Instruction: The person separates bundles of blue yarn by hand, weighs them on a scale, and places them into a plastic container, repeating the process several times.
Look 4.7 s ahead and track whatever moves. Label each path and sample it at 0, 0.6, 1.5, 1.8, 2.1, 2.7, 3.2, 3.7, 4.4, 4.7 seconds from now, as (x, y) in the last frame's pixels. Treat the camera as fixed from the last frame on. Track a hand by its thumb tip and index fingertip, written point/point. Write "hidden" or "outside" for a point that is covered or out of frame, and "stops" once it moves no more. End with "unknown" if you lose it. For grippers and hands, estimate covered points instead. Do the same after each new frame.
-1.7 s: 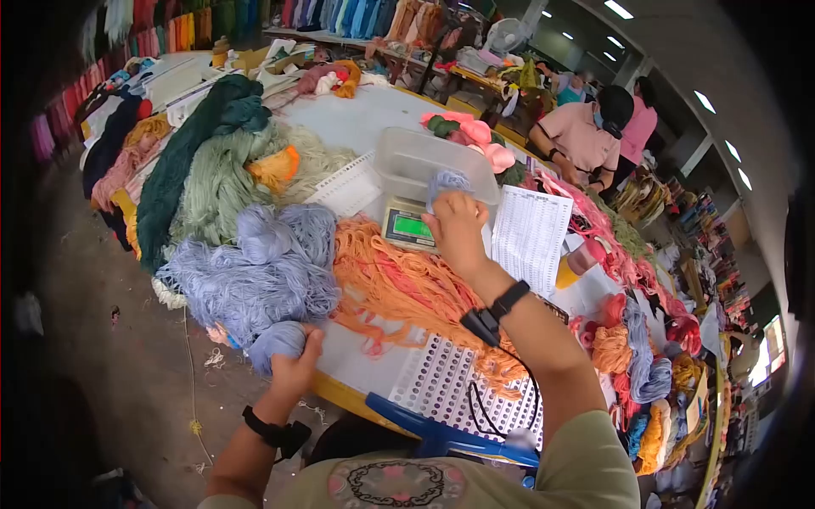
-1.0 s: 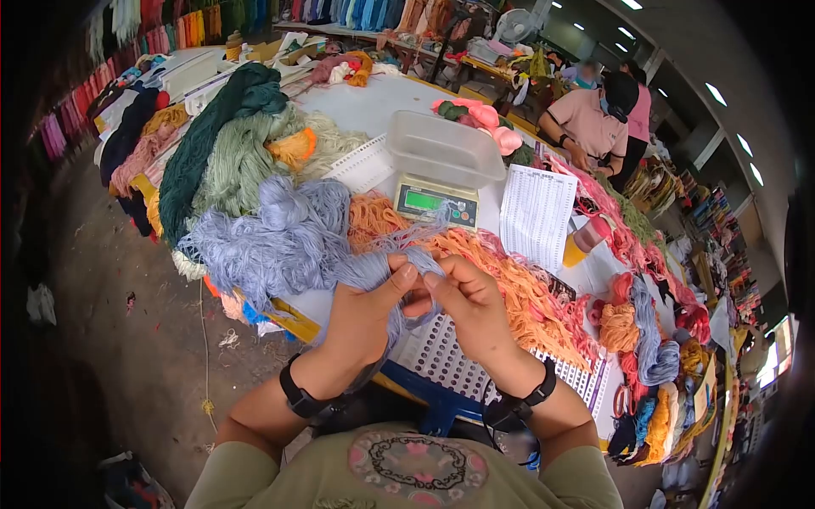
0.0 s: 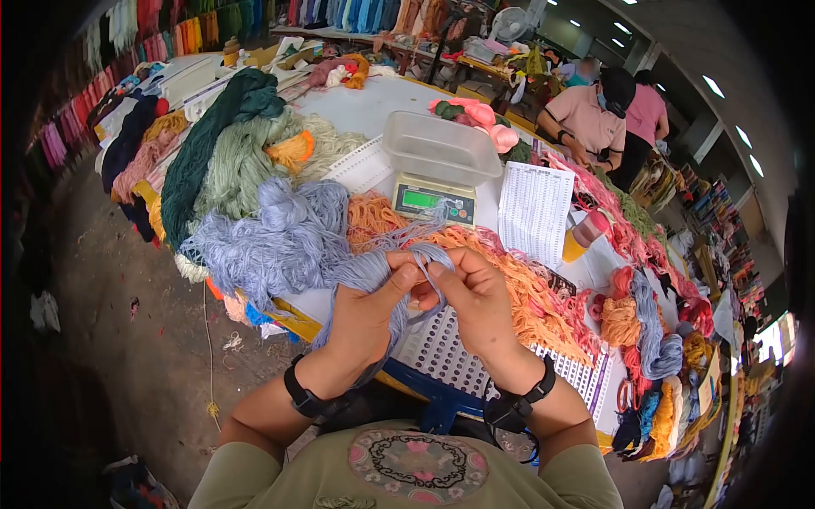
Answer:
thick light blue yarn hank: (367, 272) (379, 301) (382, 310) (386, 310) (383, 313) (240, 304) (208, 302) (161, 344) (305, 299) (305, 297)
thin light blue yarn bundle: (427, 251) (447, 246) (415, 248) (422, 248) (410, 251) (479, 289) (489, 290) (546, 306) (509, 102) (460, 124)
left hand: (412, 269)/(421, 265) (389, 260)/(419, 239) (396, 272)/(406, 261) (401, 286)/(408, 265) (389, 272)/(406, 256) (114, 238)/(120, 241) (109, 245)/(115, 246) (99, 274)/(109, 269) (338, 290)/(343, 293) (340, 288)/(343, 289)
right hand: (435, 269)/(427, 265) (467, 245)/(461, 247) (414, 290)/(416, 291) (434, 269)/(429, 274) (422, 280)/(416, 288) (563, 277)/(562, 283) (596, 268)/(598, 273) (627, 270)/(629, 278) outside (477, 60)/(474, 56)

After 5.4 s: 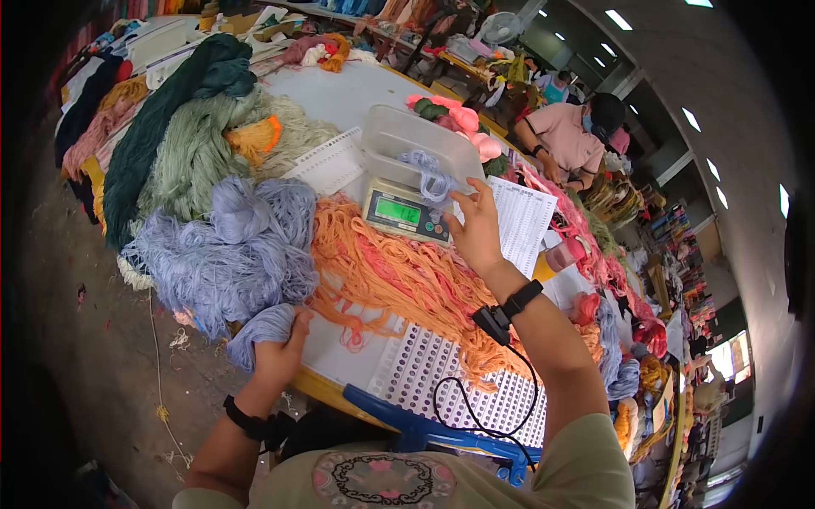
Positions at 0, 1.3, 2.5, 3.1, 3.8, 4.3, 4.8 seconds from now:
thick light blue yarn hank: (264, 331) (352, 343) (356, 351) (349, 377) (374, 377) (376, 379) (381, 383)
thin light blue yarn bundle: (430, 178) (420, 324) (420, 327) (424, 322) (428, 313) (424, 314) (430, 318)
left hand: (304, 319)/(308, 318) (405, 345)/(406, 330) (408, 348)/(410, 342) (338, 321)/(375, 318) (385, 335)/(421, 324) (385, 328)/(405, 317) (397, 345)/(408, 326)
right hand: (450, 218)/(454, 195) (421, 356)/(414, 352) (421, 352)/(421, 356) (482, 300)/(475, 304) (390, 366)/(389, 353) (400, 349)/(390, 338) (425, 337)/(418, 349)

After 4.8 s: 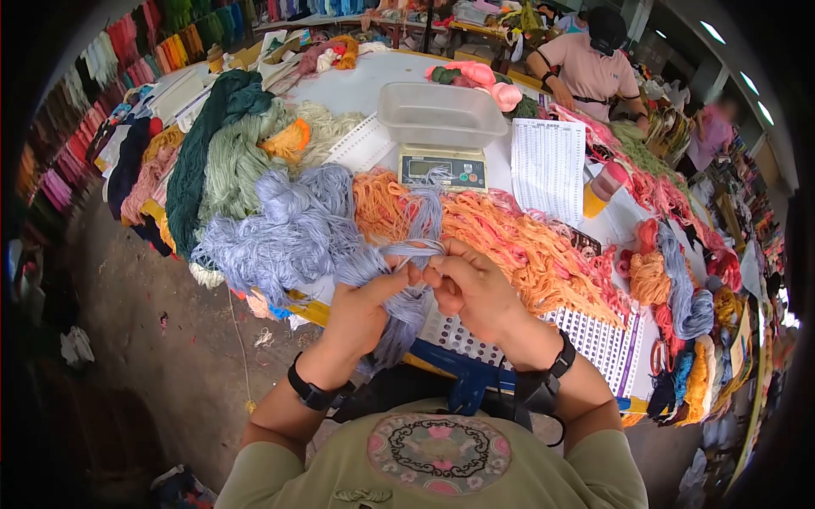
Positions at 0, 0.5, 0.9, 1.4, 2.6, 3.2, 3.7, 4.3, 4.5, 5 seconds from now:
thick light blue yarn hank: (395, 303) (254, 301) (217, 318) (192, 327) (315, 299) (317, 295) (339, 286) (372, 267) (373, 266) (384, 271)
thin light blue yarn bundle: (425, 233) (514, 269) (571, 283) (575, 199) (450, 125) (449, 126) (401, 200) (414, 227) (418, 231) (425, 240)
left hand: (403, 264)/(416, 248) (106, 269)/(110, 262) (90, 301)/(93, 299) (225, 268)/(244, 269) (351, 281)/(357, 287) (350, 280)/(356, 286) (384, 263)/(404, 261) (418, 258)/(425, 259) (419, 260)/(425, 262) (429, 260)/(437, 268)
right hand: (434, 257)/(430, 270) (601, 246)/(602, 255) (667, 265)/(671, 263) (659, 77)/(645, 77) (475, 164)/(472, 140) (463, 155)/(459, 134) (416, 238)/(401, 240) (438, 270)/(429, 271) (444, 267)/(434, 272) (451, 274)/(437, 268)

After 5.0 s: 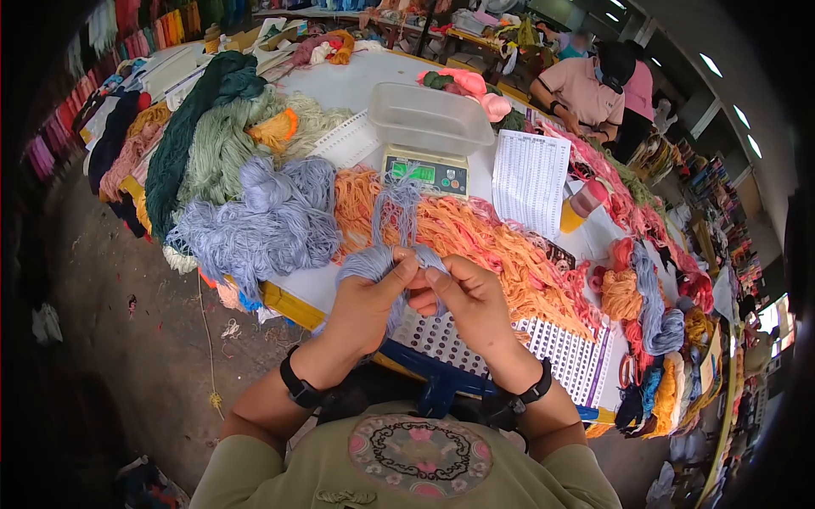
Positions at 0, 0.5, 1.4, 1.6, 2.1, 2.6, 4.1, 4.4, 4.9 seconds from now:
thick light blue yarn hank: (367, 267) (323, 304) (317, 300) (316, 299) (316, 301) hidden (359, 260) (360, 263) (366, 263)
thin light blue yarn bundle: (410, 239) (429, 261) (450, 77) (423, 119) (428, 128) (428, 128) (413, 228) (415, 232) (421, 235)
left hand: (413, 259)/(420, 268) (311, 249)/(328, 268) (354, 287)/(358, 306) stops
right hand: (433, 275)/(418, 268) (488, 240)/(490, 239) outside (437, 135)/(442, 127) (467, 161)/(463, 140) (461, 161)/(456, 143) (435, 265)/(418, 259) (434, 265)/(420, 263) (442, 265)/(434, 263)

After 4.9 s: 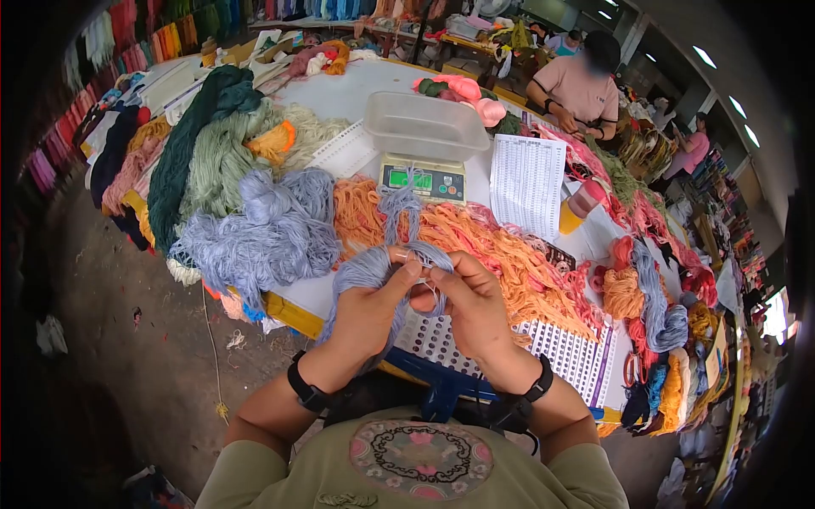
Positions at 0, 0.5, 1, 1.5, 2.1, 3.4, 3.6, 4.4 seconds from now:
thick light blue yarn hank: (363, 271) (365, 275) (364, 274) (375, 298) (384, 298) (296, 312) (257, 315) (220, 313)
thin light blue yarn bundle: (415, 242) (416, 243) (413, 243) (408, 235) (405, 224) (434, 281) (487, 281) (514, 114)
left hand: (413, 264)/(415, 263) (418, 269)/(422, 265) (411, 270)/(417, 267) (388, 263)/(420, 258) (375, 254)/(410, 253) (234, 298)/(262, 305) (102, 253)/(108, 242) (289, 272)/(302, 282)
right hand: (438, 271)/(430, 269) (434, 272)/(427, 269) (433, 265)/(424, 265) (434, 274)/(430, 276) (406, 285)/(402, 273) (508, 266)/(504, 280) (564, 265)/(563, 276) (609, 24)/(590, 19)

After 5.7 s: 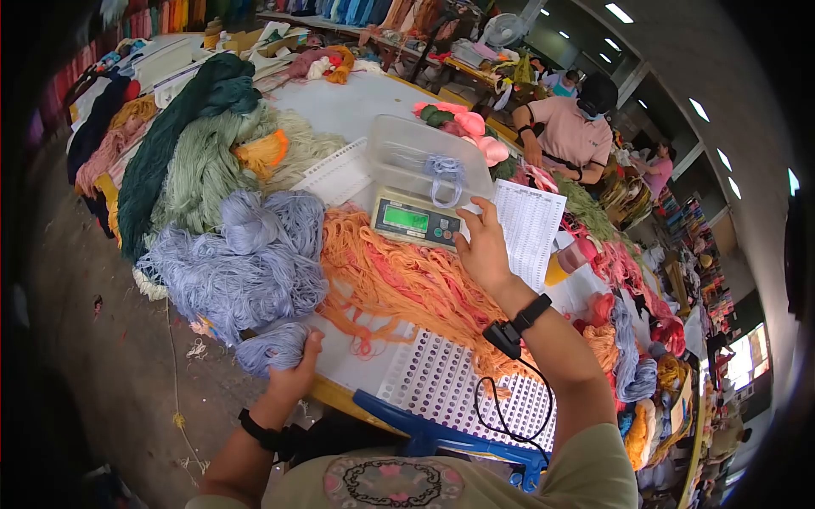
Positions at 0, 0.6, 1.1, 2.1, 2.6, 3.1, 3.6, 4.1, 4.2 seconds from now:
thick light blue yarn hank: (274, 349) (262, 351) (333, 355) (349, 375) (350, 368) (244, 375) (121, 364) (250, 354) (269, 345)
thin light blue yarn bundle: (444, 177) (423, 229) (391, 304) (383, 316) (386, 325) (444, 346) (509, 371) (510, 150) (508, 124)
left hand: (317, 336)/(319, 337) (303, 319)/(323, 321) (364, 342)/(386, 322) (362, 339)/(394, 327) (380, 361)/(382, 330) (131, 328)/(149, 326) (34, 304)/(37, 295) (305, 332)/(312, 339) (321, 333)/(324, 338)
right hand: (461, 236)/(461, 212) (396, 278)/(397, 274) (386, 350)/(375, 340) (374, 373)/(374, 363) (407, 348)/(406, 347) (531, 323)/(531, 331) (596, 315)/(591, 322) (640, 40)/(628, 35) (628, 14)/(618, 13)

